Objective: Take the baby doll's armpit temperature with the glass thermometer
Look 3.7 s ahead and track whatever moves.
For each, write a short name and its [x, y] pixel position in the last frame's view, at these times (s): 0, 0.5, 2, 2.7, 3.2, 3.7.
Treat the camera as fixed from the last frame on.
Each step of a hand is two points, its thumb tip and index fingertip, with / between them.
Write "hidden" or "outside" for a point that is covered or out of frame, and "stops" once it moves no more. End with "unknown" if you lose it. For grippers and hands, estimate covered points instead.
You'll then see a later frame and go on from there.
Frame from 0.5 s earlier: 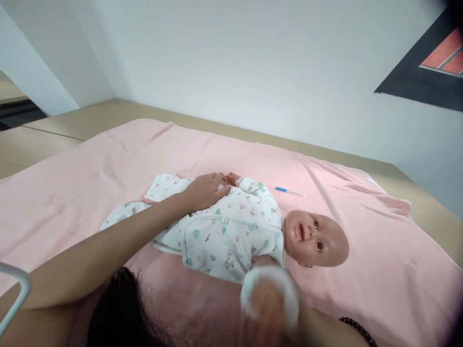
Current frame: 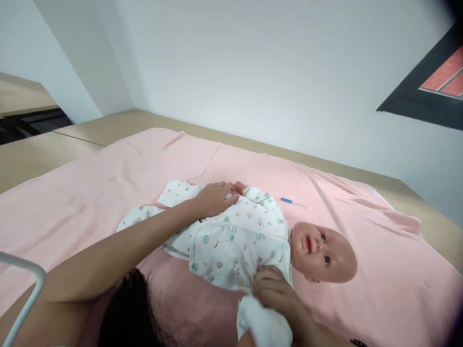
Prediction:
glass thermometer with blue end: [294, 203] [294, 203] [324, 111] [331, 144] [377, 131] [410, 107]
baby doll in white patterned onesie: [240, 239] [245, 240] [250, 242] stops
left hand: [238, 193]/[233, 194] [238, 195]/[232, 195] [291, 137]/[295, 112] [288, 129]/[328, 114] [303, 177]/[301, 180] unknown

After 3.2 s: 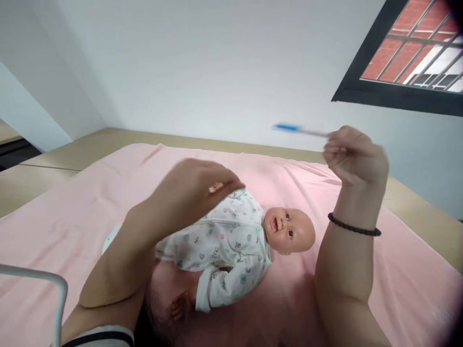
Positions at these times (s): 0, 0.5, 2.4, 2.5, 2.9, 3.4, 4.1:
glass thermometer with blue end: [302, 130] [315, 111] hidden hidden [276, 152] [281, 155] [244, 153]
right hand: [334, 131]/[320, 147] [301, 142]/[302, 157] unknown

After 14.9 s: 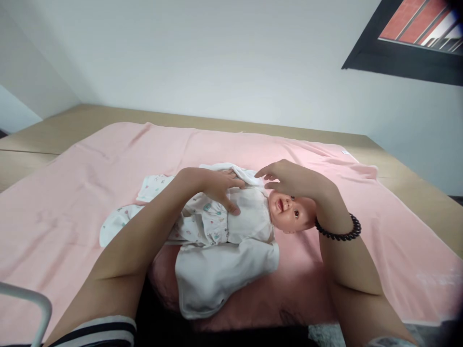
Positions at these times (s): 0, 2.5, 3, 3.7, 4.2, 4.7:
baby doll in white patterned onesie: [228, 217] [234, 220] [218, 226] [227, 213] [222, 213] [220, 218]
right hand: [272, 184]/[259, 181] [243, 184]/[246, 183] [259, 205]/[257, 211] [264, 278]/[252, 250] [268, 261]/[250, 249] [271, 227]/[256, 220]

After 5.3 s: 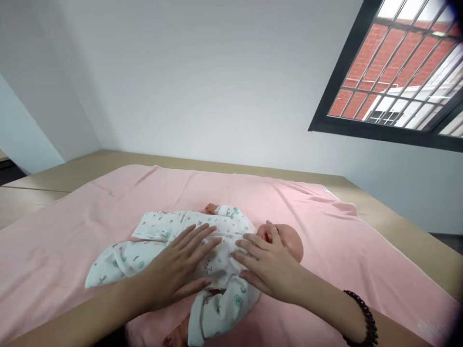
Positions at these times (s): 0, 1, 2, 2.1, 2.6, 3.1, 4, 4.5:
baby doll in white patterned onesie: [217, 249] [218, 252] [220, 258] stops
left hand: [208, 273]/[219, 241] [228, 218]/[232, 220] [229, 216]/[233, 215] stops
right hand: [239, 268]/[233, 255] [244, 222]/[243, 211] [235, 226]/[235, 212] [240, 220]/[236, 212] [245, 215]/[234, 211] [243, 216]/[232, 215] [246, 217]/[235, 211] [243, 220]/[234, 211]

